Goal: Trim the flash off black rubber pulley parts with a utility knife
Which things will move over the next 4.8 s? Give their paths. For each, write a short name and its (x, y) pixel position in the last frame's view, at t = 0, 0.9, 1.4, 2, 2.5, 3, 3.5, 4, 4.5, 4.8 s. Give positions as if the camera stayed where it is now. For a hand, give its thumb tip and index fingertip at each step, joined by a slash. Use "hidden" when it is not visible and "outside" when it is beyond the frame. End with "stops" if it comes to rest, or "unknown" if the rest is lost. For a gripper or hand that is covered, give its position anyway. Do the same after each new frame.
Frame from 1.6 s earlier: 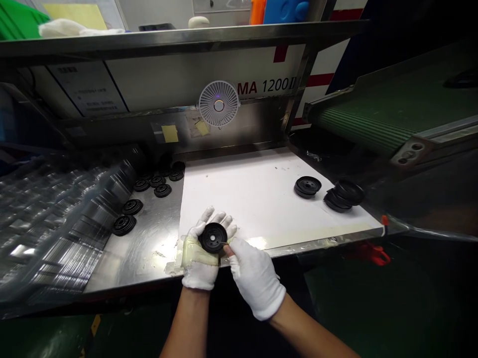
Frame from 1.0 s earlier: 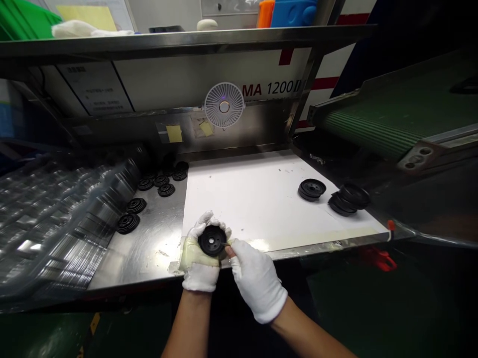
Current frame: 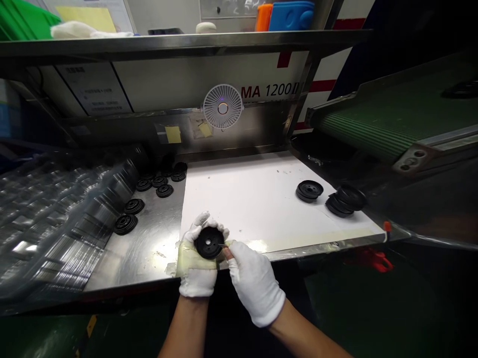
black rubber pulley: (209, 243) (211, 245) (209, 243) (239, 242) (239, 246) (240, 247) (236, 247) (226, 247) (220, 248) (217, 252)
white utility knife: (229, 250) (229, 249) (224, 260) (287, 238) (305, 220) (291, 240) (267, 240) (294, 221) (311, 263) (294, 273)
left hand: (202, 225)/(205, 215) (201, 230)/(204, 216) (201, 226)/(203, 219) (231, 221)/(234, 213) (228, 220)/(238, 218) (230, 222)/(239, 219) (229, 229)/(232, 222) (217, 221)/(226, 220) (216, 224)/(218, 222) (212, 231)/(215, 226)
right hand: (229, 252)/(228, 258) (229, 250)/(228, 261) (226, 258)/(229, 271) (267, 239)/(268, 233) (300, 228)/(300, 203) (270, 243)/(270, 224) (262, 241)/(251, 213) (297, 226)/(289, 208) (283, 252)/(278, 226) (253, 262)/(247, 266)

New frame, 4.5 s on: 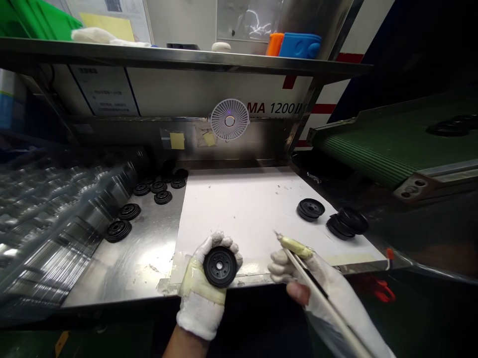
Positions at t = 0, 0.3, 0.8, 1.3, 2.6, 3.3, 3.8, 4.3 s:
black rubber pulley: (220, 266) (220, 274) (226, 283) (223, 280) (236, 282) (232, 290) (236, 298) (236, 302)
white utility knife: (321, 294) (303, 305) (289, 290) (283, 286) (301, 268) (297, 291) (291, 276) (285, 278)
left hand: (217, 240)/(219, 237) (214, 248)/(217, 242) (216, 254)/(218, 245) (221, 261)/(219, 246) (239, 277)/(240, 261) (241, 278)/(243, 269) (242, 290)/(246, 275) (243, 288)/(251, 278)
right hand: (290, 279)/(284, 248) (258, 288)/(251, 292) (245, 276)/(246, 274) (240, 273)/(244, 275) (265, 258)/(266, 275) (256, 279)/(262, 300) (260, 269)/(268, 297) (261, 288)/(273, 315)

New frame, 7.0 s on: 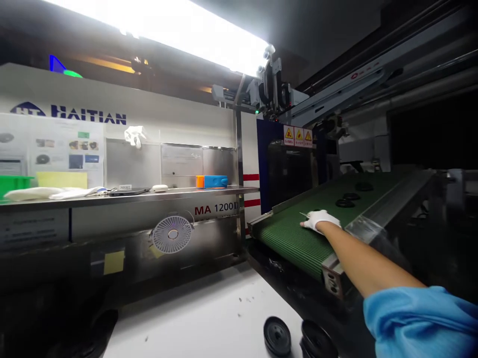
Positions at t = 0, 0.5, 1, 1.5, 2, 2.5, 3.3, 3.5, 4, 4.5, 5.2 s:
white utility knife: (305, 216) (286, 213) outside outside outside outside outside outside outside outside outside
right hand: (305, 219)/(311, 217) (285, 221)/(288, 221) outside unknown

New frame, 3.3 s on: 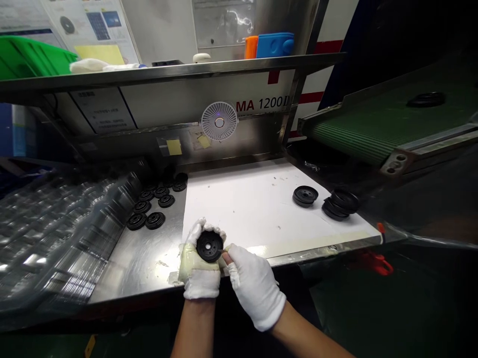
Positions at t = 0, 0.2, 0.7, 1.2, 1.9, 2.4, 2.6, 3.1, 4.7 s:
black rubber pulley: (209, 247) (210, 244) (211, 244) (214, 247) (213, 245) (214, 249) (213, 248) (215, 248) (240, 249)
left hand: (200, 228)/(200, 222) (200, 227)/(200, 221) (199, 228)/(200, 222) (201, 230)/(205, 228) (202, 227)/(203, 227) (206, 231)/(205, 225) (205, 232)/(204, 222) (208, 233)/(207, 221) (230, 226)/(238, 219)

